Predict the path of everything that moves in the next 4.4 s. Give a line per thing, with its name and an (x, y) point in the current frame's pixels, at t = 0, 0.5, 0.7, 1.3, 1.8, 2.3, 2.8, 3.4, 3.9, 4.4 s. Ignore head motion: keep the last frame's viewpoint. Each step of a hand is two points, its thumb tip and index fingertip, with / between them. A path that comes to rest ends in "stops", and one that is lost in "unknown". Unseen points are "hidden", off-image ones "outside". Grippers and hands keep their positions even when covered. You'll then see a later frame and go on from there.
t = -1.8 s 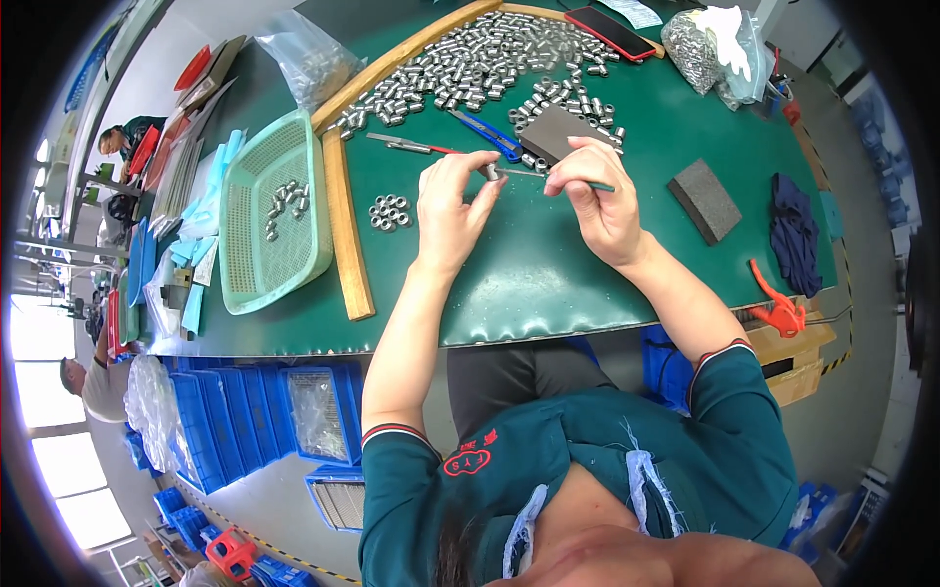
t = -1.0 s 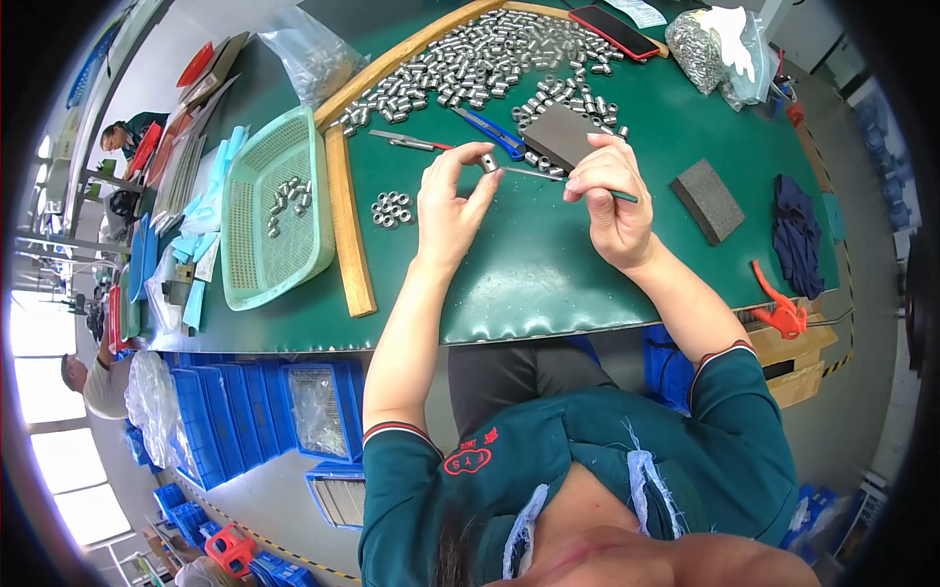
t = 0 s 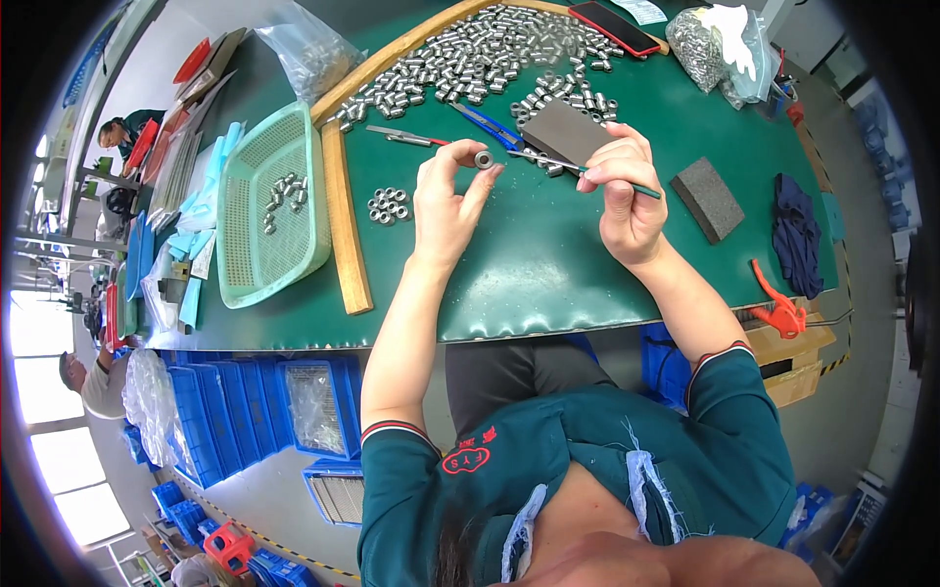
small steel sleeve: (483, 160) (492, 160) (503, 167) (510, 172) (484, 154) (478, 149) (514, 173) (520, 177) stops
green-handled needle file: (571, 176) (567, 179) (548, 182) (539, 180) (544, 183) (502, 214) (508, 219) stops
left hand: (496, 170)/(481, 152) (494, 171)/(491, 145) (501, 177)/(506, 149) (503, 182)/(511, 157) (494, 168)/(485, 144) (491, 165)/(478, 134) (515, 184)/(506, 159) (521, 191)/(513, 161) stops

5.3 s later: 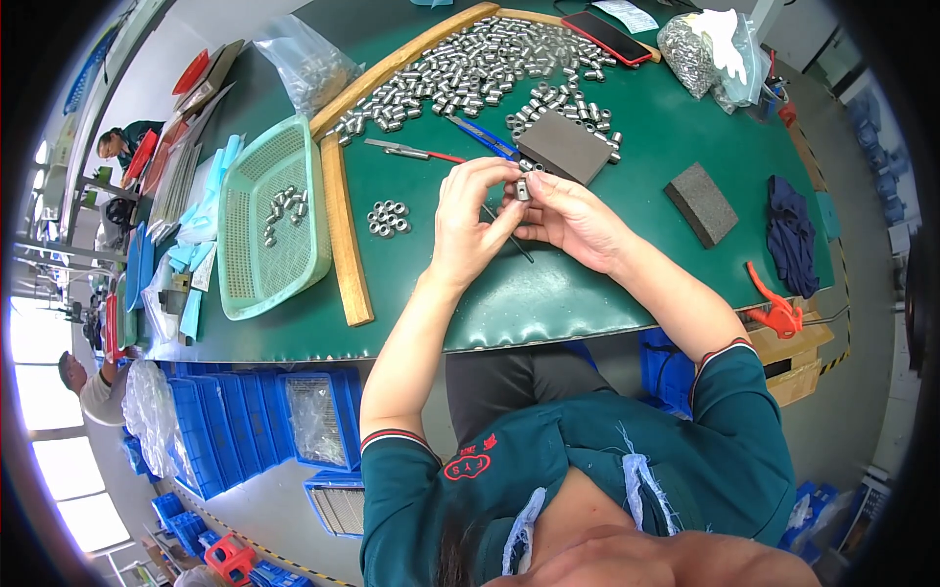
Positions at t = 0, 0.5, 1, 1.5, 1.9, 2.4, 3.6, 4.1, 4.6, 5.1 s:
small steel sleeve: (523, 189) (525, 186) (515, 188) (519, 186) (417, 152) hidden hidden hidden hidden hidden
green-handled needle file: (507, 232) (507, 232) (507, 232) (507, 232) (507, 232) (504, 226) (533, 216) (540, 212) (542, 209) (570, 173)
left hand: (520, 204)/(514, 175) (527, 205)/(517, 172) (521, 200)/(510, 177) (522, 199)/(514, 173) (432, 161)/(411, 149) (302, 224)/(285, 213) (488, 170)/(482, 140) (492, 180)/(486, 149) (495, 184)/(486, 152) (501, 184)/(496, 154)
right hand: (532, 173)/(508, 188) (535, 172)/(506, 186) (531, 176)/(503, 191) (534, 173)/(510, 190) (510, 228)/(494, 201) (541, 236)/(511, 205) (530, 219)/(536, 214) (532, 211)/(542, 211) (537, 200)/(544, 204) (601, 181)/(588, 176)

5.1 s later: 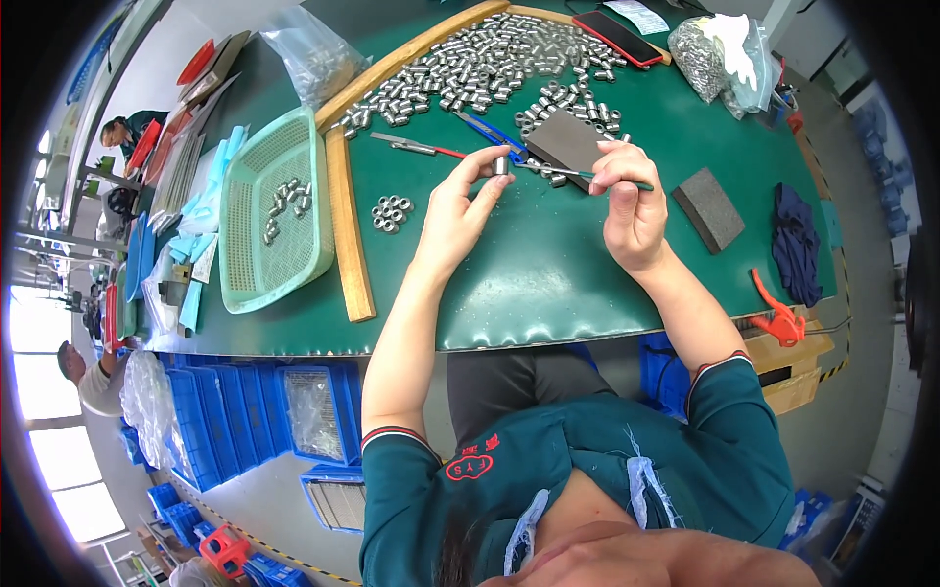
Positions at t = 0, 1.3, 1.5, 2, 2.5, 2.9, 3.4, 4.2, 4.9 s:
green-handled needle file: (582, 175) (562, 200) (583, 203) (562, 194) (580, 177) (567, 191) (582, 155) (614, 124) (584, 182)
right hand: (612, 183)/(599, 178) (559, 209)/(563, 201) (586, 223)/(588, 208) (559, 206)/(564, 198) (599, 183)/(592, 182) (574, 202)/(573, 198) (604, 145)/(584, 152) (657, 125)/(625, 118) (600, 195)/(595, 184)

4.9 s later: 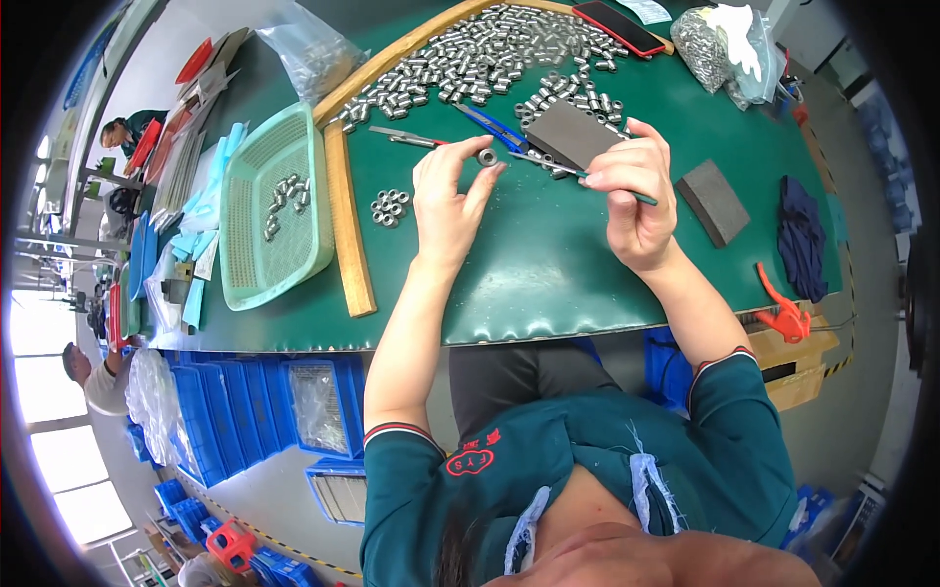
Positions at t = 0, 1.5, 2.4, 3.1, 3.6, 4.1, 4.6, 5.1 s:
green-handled needle file: (583, 175) (568, 207) (558, 196) (559, 191) (569, 196) (588, 174) (582, 176) (574, 198)
small steel sleeve: (488, 157) (498, 172) (505, 176) (503, 173) (504, 175) (480, 154) (495, 154) (502, 165)
left hand: (496, 169)/(488, 140) (502, 182)/(498, 159) (510, 184)/(506, 163) (511, 182)/(504, 159) (509, 184)/(505, 161) (494, 160)/(486, 144) (504, 167)/(491, 137) (515, 179)/(505, 150)
right hand: (600, 187)/(595, 176) (556, 232)/(568, 217) (555, 222)/(565, 210) (552, 205)/(562, 198) (564, 208)/(572, 198) (609, 188)/(600, 181) (595, 186)/(594, 181) (574, 212)/(579, 206)

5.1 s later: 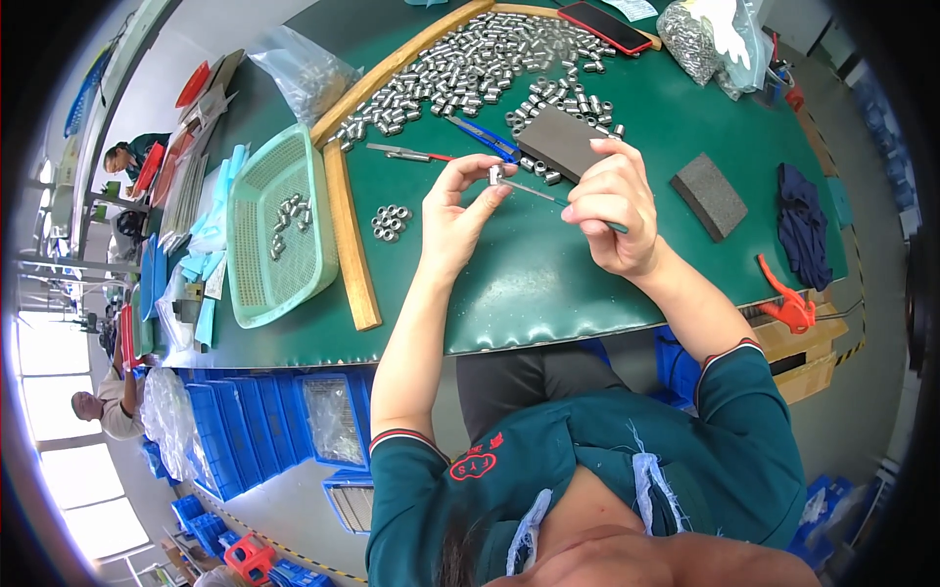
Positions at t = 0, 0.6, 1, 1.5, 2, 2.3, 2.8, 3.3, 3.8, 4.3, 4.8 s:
green-handled needle file: (562, 204) (568, 195) (556, 198) (567, 149) (583, 146) (585, 171) (578, 197) (553, 205) (541, 182) (511, 222) (511, 224)
small steel sleeve: (495, 175) (492, 175) (492, 179) (495, 176) (482, 171) (486, 175) (486, 177) (505, 187) (476, 171) (475, 173) (516, 187)
left hand: (508, 188)/(497, 160) (505, 190)/(490, 165) (508, 189)/(493, 164) (507, 190)/(497, 161) (490, 179)/(480, 155) (503, 185)/(489, 161) (496, 187)/(485, 162) (516, 199)/(502, 173) (493, 182)/(475, 155) (491, 180)/(470, 159) (518, 200)/(513, 174)
right hand: (564, 218)/(568, 211) (567, 211)/(575, 201) (553, 209)/(560, 203) (596, 138)/(573, 147) (630, 142)/(603, 143) (619, 176)/(601, 170) (576, 220)/(583, 206) (545, 226)/(552, 211) (545, 191)/(548, 182) (519, 245)/(519, 212) (525, 183)/(506, 191)

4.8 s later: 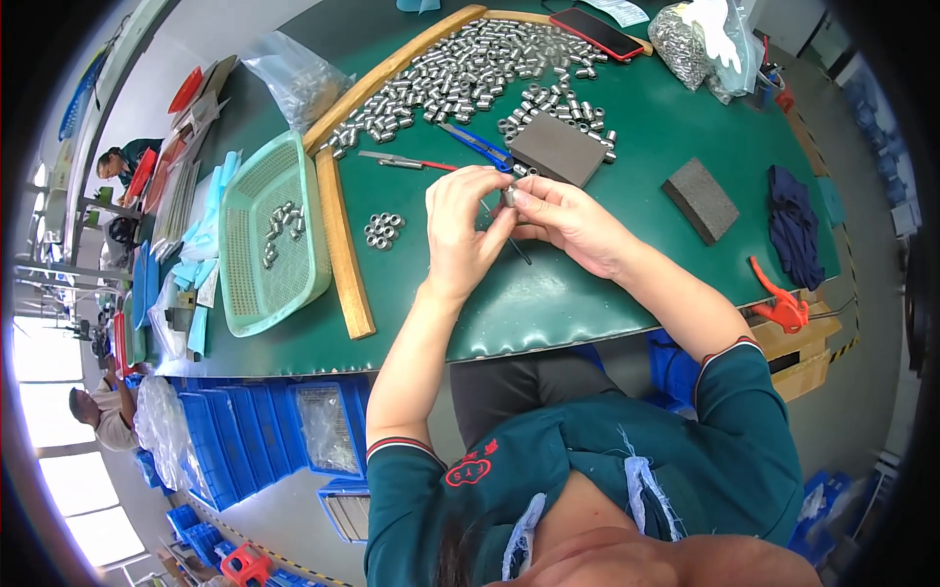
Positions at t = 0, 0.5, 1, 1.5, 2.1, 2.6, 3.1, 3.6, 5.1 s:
small steel sleeve: (510, 195) (512, 193) (513, 194) (515, 196) (485, 180) hidden hidden hidden hidden
gray-brown sanding sponge block: (557, 150) (557, 150) (557, 150) (557, 150) (554, 149) (508, 181) (494, 211) (493, 202) (520, 154)
left hand: (511, 208)/(506, 182) (510, 208)/(499, 181) (514, 209)/(505, 182) (512, 207)/(505, 182) (496, 195)/(483, 162) (480, 191)/(471, 163) (475, 200)/(475, 171) (468, 196)/(463, 165) (477, 193)/(472, 166)
right hand: (518, 191)/(499, 199) (526, 176)/(501, 195) (528, 176)/(501, 196) (528, 175)/(498, 198) (549, 184)/(556, 128) (519, 237)/(498, 175) (511, 259)/(482, 206) (515, 250)/(485, 197) (528, 207)/(515, 145)

